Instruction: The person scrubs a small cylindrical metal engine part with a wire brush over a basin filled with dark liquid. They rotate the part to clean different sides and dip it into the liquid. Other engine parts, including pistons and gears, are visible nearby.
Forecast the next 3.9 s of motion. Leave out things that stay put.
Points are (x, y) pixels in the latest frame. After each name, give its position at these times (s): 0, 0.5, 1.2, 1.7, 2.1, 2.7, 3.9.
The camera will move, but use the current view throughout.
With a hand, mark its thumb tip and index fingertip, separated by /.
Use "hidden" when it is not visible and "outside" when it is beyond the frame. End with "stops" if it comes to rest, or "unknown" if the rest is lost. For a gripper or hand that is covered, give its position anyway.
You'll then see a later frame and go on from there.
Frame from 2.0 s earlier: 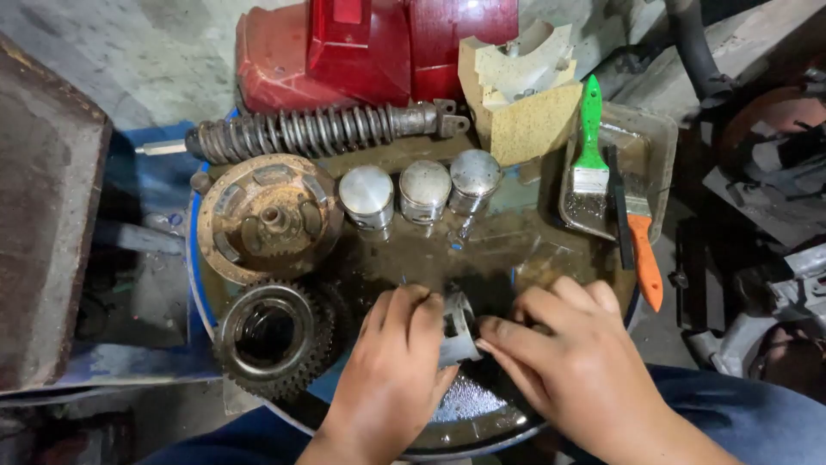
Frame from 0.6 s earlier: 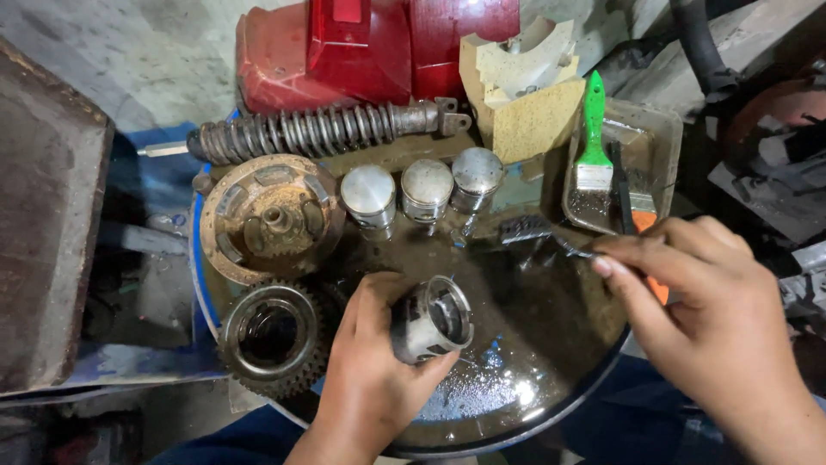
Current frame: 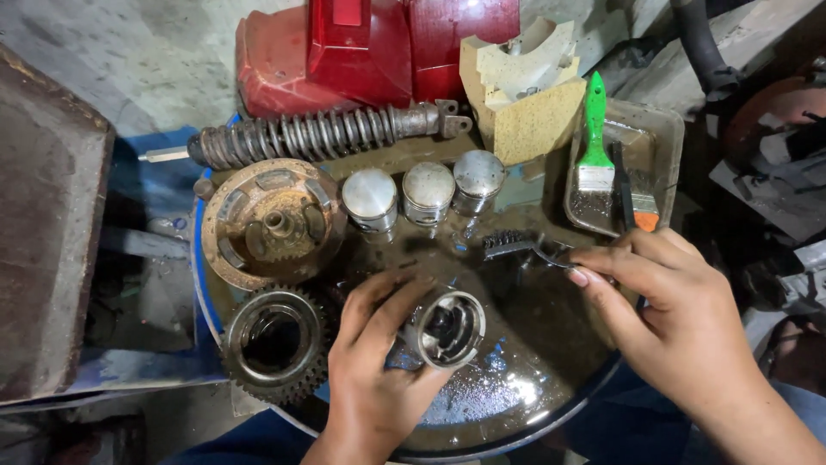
silver metal piston: (445, 328) (443, 319) (448, 328) (458, 332) (443, 321) (467, 342) (462, 339)
small dark wire brush: (563, 262) (563, 251) (534, 321) (521, 318) (550, 284) (507, 323) hidden
left hand: (458, 330)/(424, 285) (462, 340)/(430, 278) (446, 345)/(464, 297) (447, 338)/(479, 309) (429, 332)/(460, 297) (462, 346)/(491, 318) (456, 342)/(490, 315)
right hand: (582, 278)/(577, 269) (581, 265)/(572, 251) (552, 332)/(540, 315) (530, 333)/(530, 315) (562, 299)/(562, 285) (506, 336)/(506, 327) (508, 333)/(505, 328)

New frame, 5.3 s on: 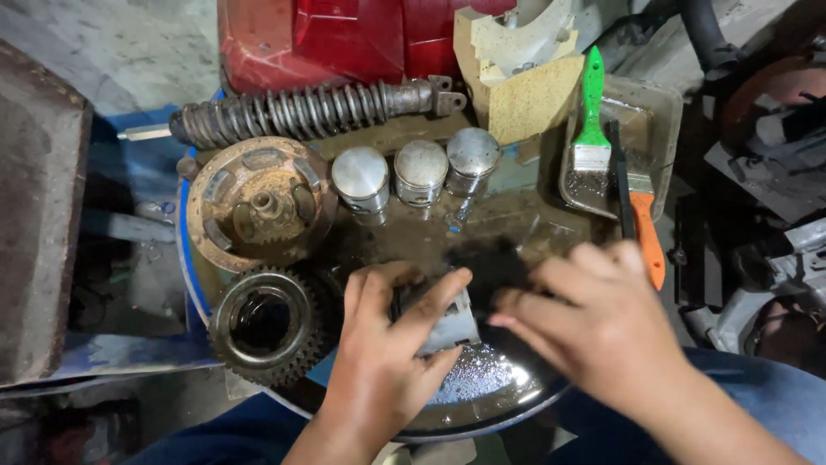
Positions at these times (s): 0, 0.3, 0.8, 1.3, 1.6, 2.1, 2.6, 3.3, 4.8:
silver metal piston: (439, 319) (428, 311) (424, 296) (452, 314) (458, 314) (471, 319) (479, 335) (472, 331) (472, 324)
small dark wire brush: (497, 311) (549, 255) (548, 258) (568, 266) (587, 275) (548, 323) (535, 329) (521, 331) (515, 326)
left hand: (449, 335)/(465, 278) (433, 328)/(449, 270) (437, 318)/(422, 253) (474, 343)/(459, 274) (485, 344)/(462, 275) (468, 351)/(486, 281) (482, 367)/(503, 291) (487, 365)/(487, 281) (477, 351)/(497, 287)
right hand: (493, 323)/(509, 304) (564, 260)/(567, 248) (569, 274)/(559, 251) (604, 281)/(584, 259) (625, 287)/(607, 268) (588, 336)/(562, 314) (565, 340)/(540, 317) (530, 342)/(528, 322) (519, 337)/(523, 326)

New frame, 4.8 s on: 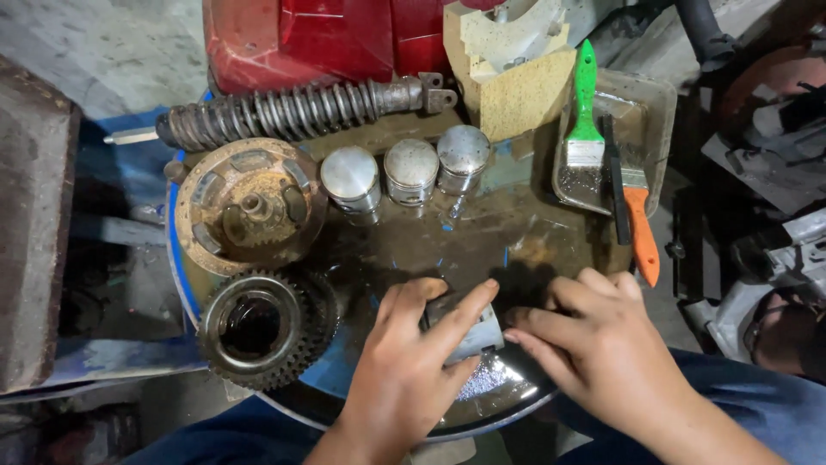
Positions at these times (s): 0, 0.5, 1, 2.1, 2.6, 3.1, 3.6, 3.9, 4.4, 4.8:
small dark wire brush: (508, 327) (530, 309) (509, 324) (542, 307) (525, 317) (537, 306) (512, 319) (524, 313) (533, 308) (539, 297)
right hand: (513, 338)/(517, 327) (540, 315)/(537, 297) (514, 335)/(511, 323) (554, 322)/(555, 297) (532, 332)/(537, 316) (548, 324)/(557, 300) (516, 333)/(526, 320) (526, 327)/(536, 310) (539, 323)/(546, 301) (552, 307)/(558, 285)

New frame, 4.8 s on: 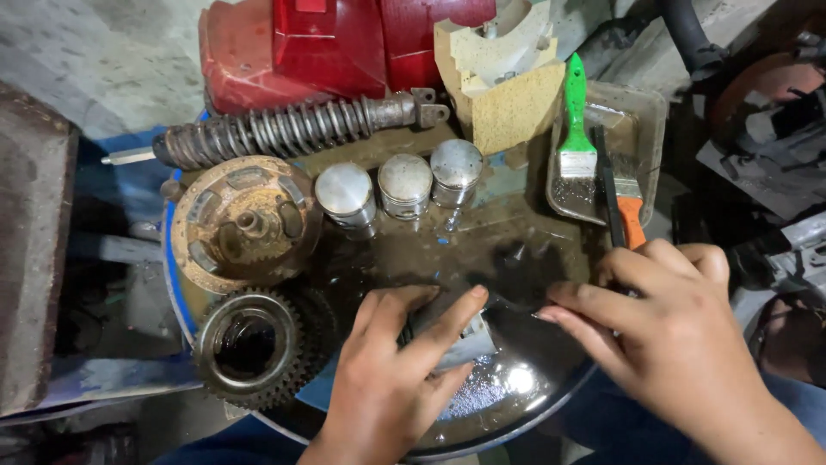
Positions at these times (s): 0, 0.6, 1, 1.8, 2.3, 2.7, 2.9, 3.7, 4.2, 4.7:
silver metal piston: (453, 335) (468, 341) (466, 338) (468, 341) (459, 335) (460, 336) (464, 340) (443, 346) (433, 336) (443, 348)
small dark wire brush: (534, 310) (540, 304) (536, 304) (514, 324) (535, 295) (544, 291) (512, 328) (519, 326) (507, 321) (518, 320)
left hand: (465, 365)/(478, 296) (461, 359)/(503, 316) (458, 379)/(499, 311) (473, 370)/(501, 313) (468, 369)/(487, 307) (478, 369)/(490, 307) (481, 367)/(496, 314) (493, 380)/(446, 299) (482, 367)/(443, 289) (490, 382)/(461, 302)
right hand: (547, 320)/(554, 297) (543, 332)/(542, 315) (552, 313)/(550, 301) (512, 335)/(520, 323) (538, 309)/(546, 293) (554, 288)/(560, 287) (508, 341)/(524, 334) (522, 312)/(545, 301) (512, 332)/(515, 304) (526, 326)/(529, 296)

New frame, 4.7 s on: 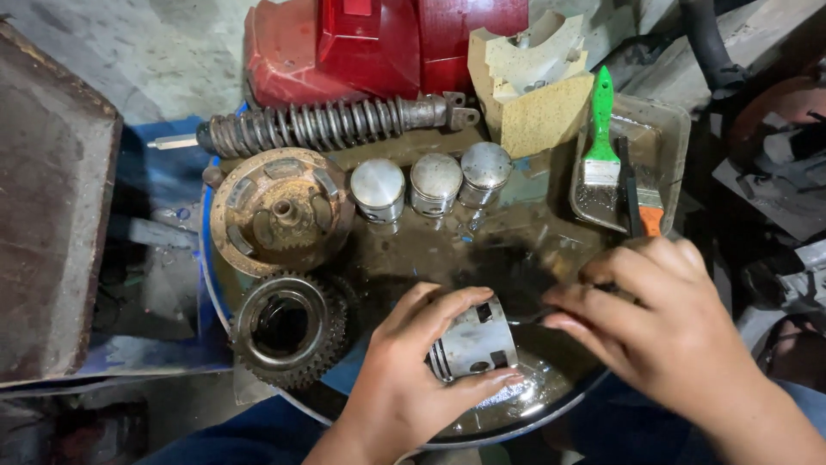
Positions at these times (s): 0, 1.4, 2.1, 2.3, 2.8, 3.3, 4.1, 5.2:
silver metal piston: (471, 340) (455, 333) (457, 334) (456, 336) (461, 340) (458, 336) (438, 327) (463, 326)
small dark wire brush: (542, 318) (520, 307) (503, 320) (512, 312) (504, 329) (507, 315) (536, 305) (528, 320)
left hand: (515, 375)/(490, 297) (496, 355)/(462, 287) (498, 362)/(466, 291) (496, 365)/(464, 295) (501, 364)/(466, 293) (496, 362)/(465, 293) (469, 341)/(449, 280) (496, 347)/(469, 287)
right hand: (550, 324)/(554, 296) (525, 318)/(521, 296) (505, 333)/(509, 312) (516, 322)/(515, 297) (500, 339)/(509, 327) (513, 325)/(509, 303) (544, 316)/(550, 301) (527, 336)/(541, 325)

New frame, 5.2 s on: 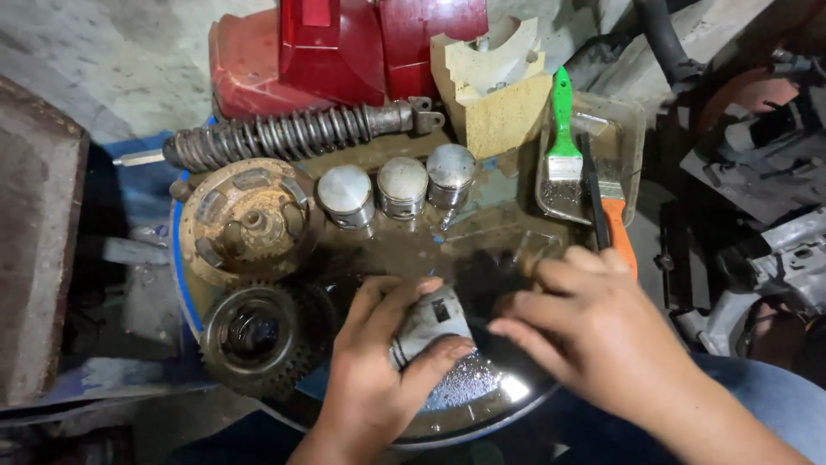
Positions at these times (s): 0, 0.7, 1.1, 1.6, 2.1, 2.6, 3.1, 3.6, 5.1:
silver metal piston: (430, 325) (456, 307) (472, 303) (513, 294) (533, 282) (490, 299) (453, 321) (445, 324) (511, 289)
small dark wire brush: (494, 315) (514, 303) (527, 296) (548, 302) (562, 294) (525, 305) (509, 316) (494, 323) (621, 291)
left hand: (463, 344)/(435, 287) (480, 321)/(458, 267) (495, 318)/(473, 265) (524, 288)/(517, 257) (549, 268)/(542, 243) (495, 288)/(488, 259) (456, 310)/(452, 278) (453, 315)/(444, 281) (542, 262)/(517, 251)
right hand: (493, 331)/(507, 319) (521, 313)/(533, 296) (535, 308)/(558, 304) (547, 315)/(560, 309) (558, 305)/(562, 298) (532, 320)/(538, 302) (517, 330)/(525, 307) (498, 338)/(505, 320) (628, 310)/(629, 293)

